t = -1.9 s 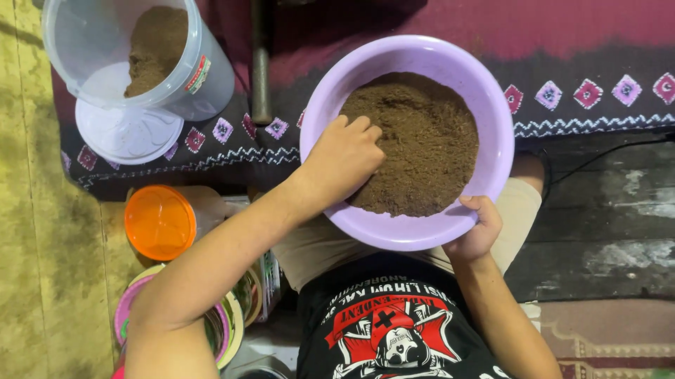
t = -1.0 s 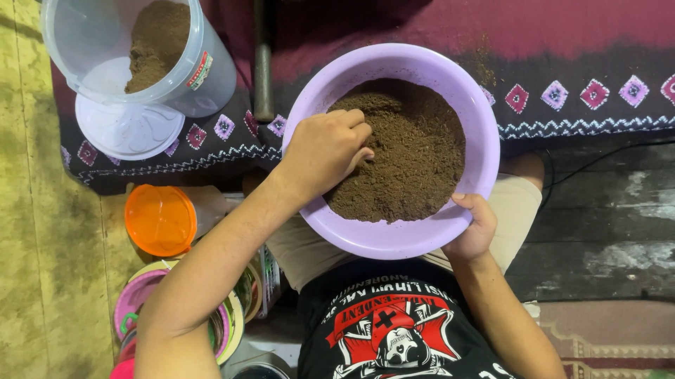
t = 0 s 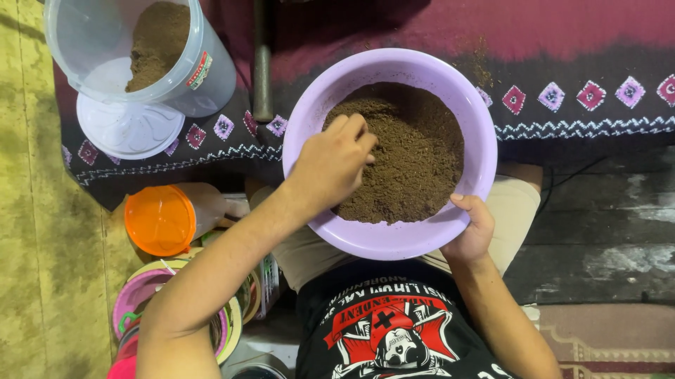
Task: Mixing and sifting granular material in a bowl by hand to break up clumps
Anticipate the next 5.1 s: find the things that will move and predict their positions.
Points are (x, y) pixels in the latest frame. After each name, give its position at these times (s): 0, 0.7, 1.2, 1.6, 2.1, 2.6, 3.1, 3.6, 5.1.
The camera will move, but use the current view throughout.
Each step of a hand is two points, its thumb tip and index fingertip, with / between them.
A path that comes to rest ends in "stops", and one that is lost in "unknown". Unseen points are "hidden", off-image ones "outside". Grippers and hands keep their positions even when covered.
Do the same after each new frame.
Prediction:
lavender plastic bowl of brown powder: (390, 154) (390, 150) (396, 149) (391, 150) (396, 149) (397, 148) (394, 149) (393, 152) (397, 169)
left hand: (360, 153)/(367, 145) (363, 166)/(358, 162) (374, 163)/(375, 165) (414, 207)/(416, 200) (375, 164)/(374, 166) (345, 150)/(346, 146) (353, 161)/(340, 161) (361, 157)/(352, 159) (337, 186)/(339, 189)
right hand: (460, 203)/(458, 172) (452, 197)/(444, 180) (443, 203)/(446, 188) (448, 198)/(441, 184) (450, 197)/(446, 184) (450, 197)/(446, 181) (446, 193)/(451, 179) (448, 193)/(447, 179) (473, 197)/(471, 174)

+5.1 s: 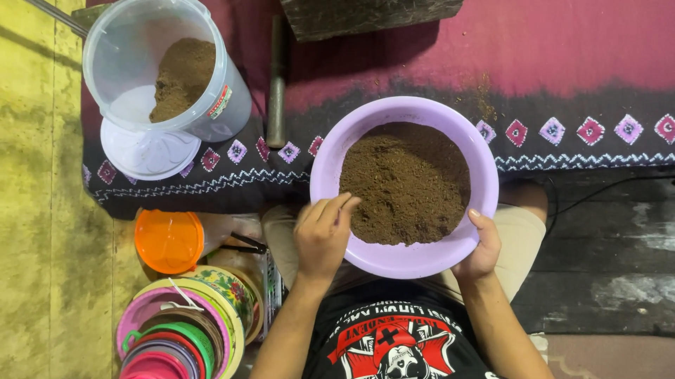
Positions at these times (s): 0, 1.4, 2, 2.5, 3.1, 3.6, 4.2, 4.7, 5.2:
lavender plastic bowl of brown powder: (404, 187) (405, 183) (410, 189) (410, 200) (403, 203) (387, 173) (401, 183) (404, 183) (407, 184)
left hand: (348, 201)/(349, 204) (332, 229)/(327, 199) (344, 226)/(346, 224) (347, 236)/(346, 234) (344, 239)/(345, 238) (342, 235)/(340, 229) (355, 244)/(350, 227) stops
right hand: (478, 215)/(475, 194) (486, 235)/(484, 193) (470, 232)/(471, 230) (481, 239)/(479, 222) (470, 230)/(478, 244) (436, 207)/(475, 172) (409, 218)/(413, 216) (411, 217)/(422, 221) (403, 223)/(418, 227)

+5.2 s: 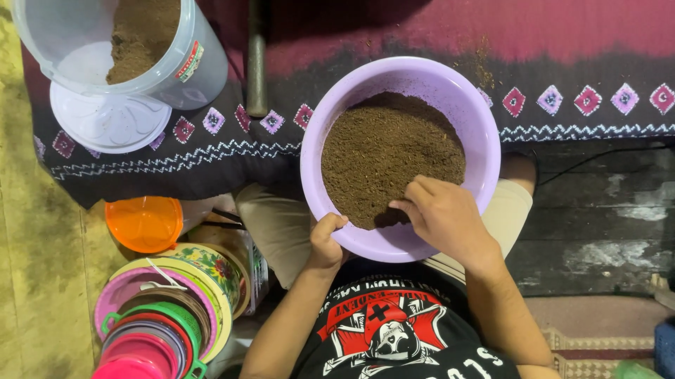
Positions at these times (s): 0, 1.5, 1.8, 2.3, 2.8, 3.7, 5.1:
lavender plastic bowl of brown powder: (400, 159) (402, 160) (406, 160) (415, 167) stops
right hand: (398, 201)/(414, 205) (425, 185)/(431, 193) (422, 187)/(427, 192) (382, 203)/(382, 194) (415, 189)/(416, 193) (414, 196)/(414, 192) (422, 183)/(420, 189)

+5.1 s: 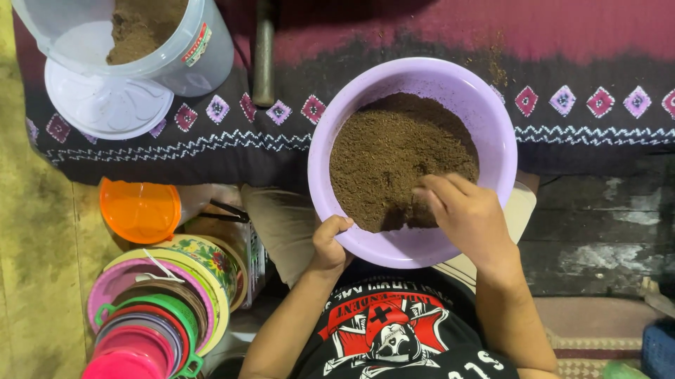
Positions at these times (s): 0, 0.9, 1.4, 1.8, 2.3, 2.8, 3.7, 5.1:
lavender plastic bowl of brown powder: (412, 163) (414, 165) (413, 164) (413, 167) (411, 167) (370, 135) (383, 152) (410, 163)
left hand: (352, 226)/(339, 198) (353, 227)/(341, 195) (354, 228)/(335, 191) (352, 229)/(341, 199) (349, 226)/(342, 204) (319, 201)/(316, 190) (332, 217)/(322, 200) (348, 230)/(351, 210)
right hand: (425, 182)/(423, 187) (453, 143)/(452, 134) (429, 164)/(434, 162) (422, 174)/(427, 176) (430, 175)/(436, 177) outside (413, 166)/(406, 160) (487, 140)/(480, 131)

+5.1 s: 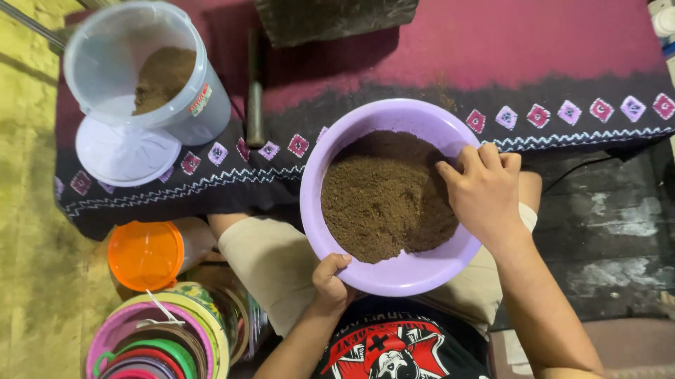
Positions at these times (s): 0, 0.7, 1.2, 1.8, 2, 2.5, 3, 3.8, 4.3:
lavender plastic bowl of brown powder: (395, 197) (367, 166) (371, 184) (376, 194) (395, 209) (397, 201) (404, 207) (400, 193) (403, 174)
left hand: (344, 261)/(347, 243) (328, 227)/(322, 209) (327, 246)/(325, 214) (325, 247)/(320, 230) (333, 264)/(331, 251) (339, 258)/(342, 252) (346, 263)/(344, 259) (341, 262)/(337, 246) (383, 235)/(385, 222)
right hand: (450, 168)/(443, 161) (394, 132)/(395, 130) unknown

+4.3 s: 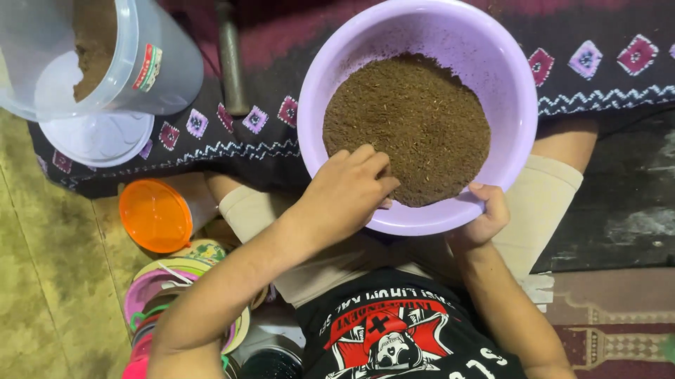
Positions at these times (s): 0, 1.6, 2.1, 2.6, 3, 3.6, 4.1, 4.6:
lavender plastic bowl of brown powder: (417, 116) (412, 126) (414, 120) (409, 123) stops
right hand: (472, 178)/(470, 192) (468, 178)/(482, 149) (472, 171)/(485, 145) (463, 181)/(479, 146) stops

